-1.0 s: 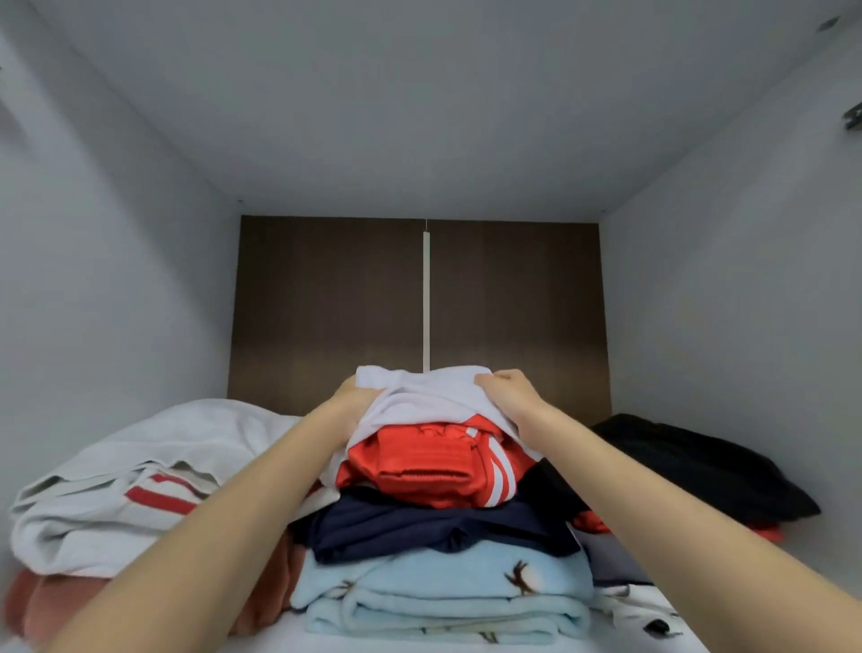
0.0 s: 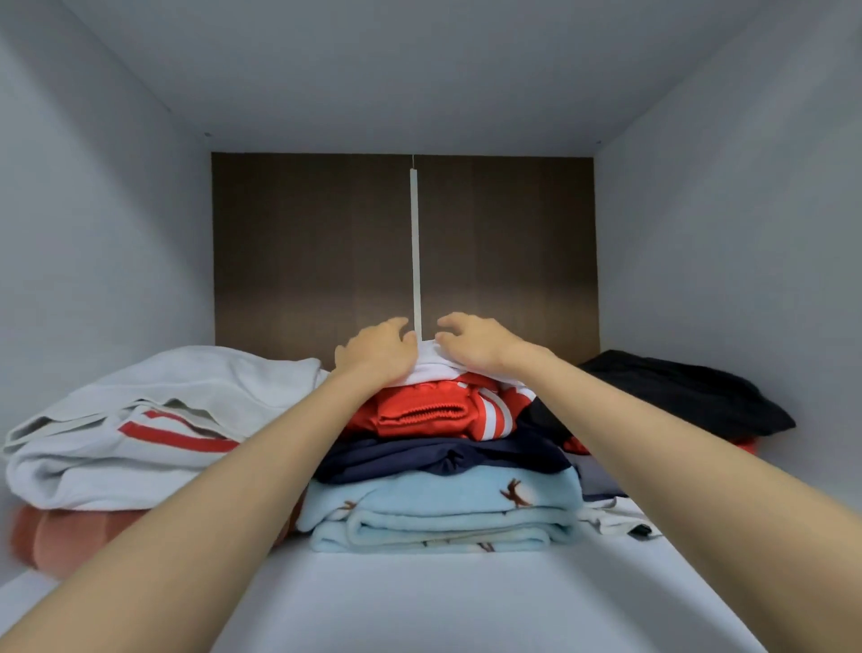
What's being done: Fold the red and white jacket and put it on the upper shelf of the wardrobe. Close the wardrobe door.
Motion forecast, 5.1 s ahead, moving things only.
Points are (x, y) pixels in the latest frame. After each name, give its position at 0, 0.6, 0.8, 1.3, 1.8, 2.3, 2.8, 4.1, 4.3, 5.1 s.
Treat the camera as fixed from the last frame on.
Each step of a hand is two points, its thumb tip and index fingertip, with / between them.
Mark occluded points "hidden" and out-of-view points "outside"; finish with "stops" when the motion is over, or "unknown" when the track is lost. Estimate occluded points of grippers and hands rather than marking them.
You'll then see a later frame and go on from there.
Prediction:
left hand: (408, 330)/(404, 315) (432, 406)/(426, 347) (524, 595)/(491, 492) unknown
right hand: (440, 332)/(438, 320) (541, 429)/(523, 397) (679, 604)/(634, 535) unknown

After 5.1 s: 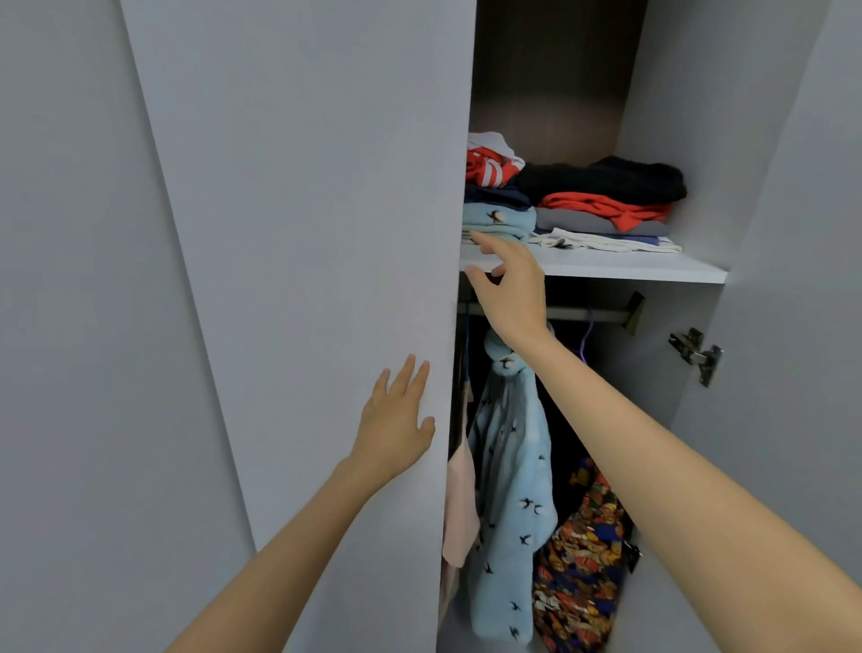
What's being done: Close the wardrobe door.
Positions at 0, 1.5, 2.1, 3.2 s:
plain white wardrobe door: (323, 310) outside stops
white wardrobe door with black handle: (788, 364) outside (787, 435) (609, 302)
left hand: (430, 411)/(422, 355) outside outside/(805, 593) (475, 401)/(422, 329)
right hand: (470, 265)/(474, 230) outside outside (460, 318)/(469, 321)

